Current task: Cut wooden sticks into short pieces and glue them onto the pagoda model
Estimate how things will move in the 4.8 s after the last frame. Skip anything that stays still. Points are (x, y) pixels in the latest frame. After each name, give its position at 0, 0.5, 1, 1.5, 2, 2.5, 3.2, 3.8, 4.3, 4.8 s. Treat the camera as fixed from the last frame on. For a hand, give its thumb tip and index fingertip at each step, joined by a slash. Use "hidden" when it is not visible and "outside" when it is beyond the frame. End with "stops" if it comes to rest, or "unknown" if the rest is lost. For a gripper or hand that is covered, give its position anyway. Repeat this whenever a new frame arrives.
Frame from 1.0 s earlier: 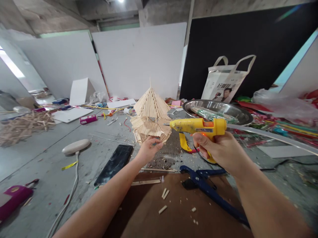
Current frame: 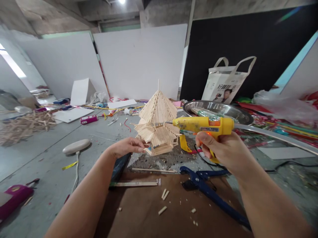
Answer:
short wooden stick piece: hidden (142, 129) (146, 125) (143, 122) hidden hidden hidden hidden hidden hidden
left hand: (144, 151)/(145, 153) (141, 133)/(143, 136) (143, 129)/(146, 130) (139, 124)/(142, 124) (140, 124)/(144, 127) (141, 124)/(144, 127) (140, 125)/(144, 129) stops

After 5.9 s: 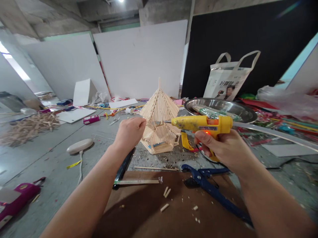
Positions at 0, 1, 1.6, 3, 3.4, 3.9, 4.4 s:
left hand: (142, 123)/(143, 130) (142, 124)/(144, 129) (144, 123)/(146, 125) stops
right hand: (196, 133)/(199, 140) (195, 133)/(198, 140) (195, 133)/(199, 141) (193, 133)/(198, 141) (194, 133)/(197, 140) (194, 134)/(197, 140) (199, 129)/(195, 132)

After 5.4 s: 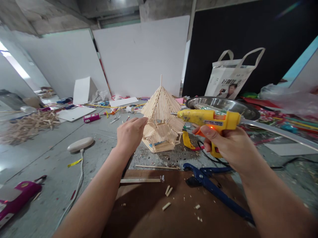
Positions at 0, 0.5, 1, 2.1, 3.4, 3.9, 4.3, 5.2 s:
yellow hot glue gun: (209, 120) (209, 120) (209, 121) (208, 121) (211, 120) (216, 119) (219, 117) (221, 117)
left hand: (145, 122)/(147, 121) (145, 122)/(147, 121) (145, 122)/(147, 121) (145, 122)/(147, 121) (175, 147)/(172, 149) (174, 145)/(172, 143) (162, 146)/(159, 140) (144, 138)/(146, 137)
right hand: (202, 128)/(198, 132) (201, 129)/(198, 133) (201, 129)/(199, 134) (200, 129)/(197, 133) (203, 128)/(200, 130) (208, 126)/(204, 131) (210, 126)/(205, 131) (212, 122)/(206, 130)

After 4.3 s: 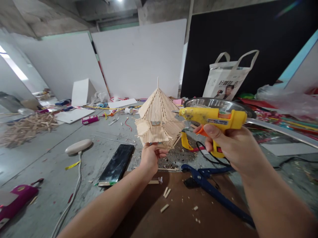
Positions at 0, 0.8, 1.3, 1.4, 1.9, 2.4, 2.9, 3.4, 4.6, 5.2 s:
yellow hot glue gun: (213, 119) (215, 119) (212, 120) (211, 120) (208, 121) (207, 122) (202, 125) (197, 127) hidden (192, 130)
short wooden stick piece: (166, 191) (166, 191) (166, 191) (166, 191) (166, 165) (166, 142) (157, 132) (155, 130) stops
left hand: (159, 147)/(156, 141) (142, 139)/(144, 138) unknown
right hand: (205, 127)/(201, 133) (206, 124)/(201, 132) (203, 128)/(199, 133) (203, 129)/(199, 134) (200, 129)/(197, 133) (199, 129)/(196, 133) (194, 132)/(194, 137) (190, 135)/(194, 142) unknown

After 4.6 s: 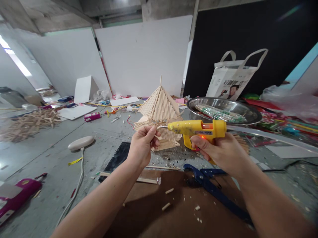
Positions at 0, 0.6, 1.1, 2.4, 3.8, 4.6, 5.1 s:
short wooden stick piece: (158, 128) (159, 128) (159, 127) (151, 121) (151, 120) stops
left hand: (158, 126)/(155, 132) (158, 127)/(155, 133) (158, 127)/(156, 132) (145, 121)/(147, 121) (143, 122)/(148, 121) stops

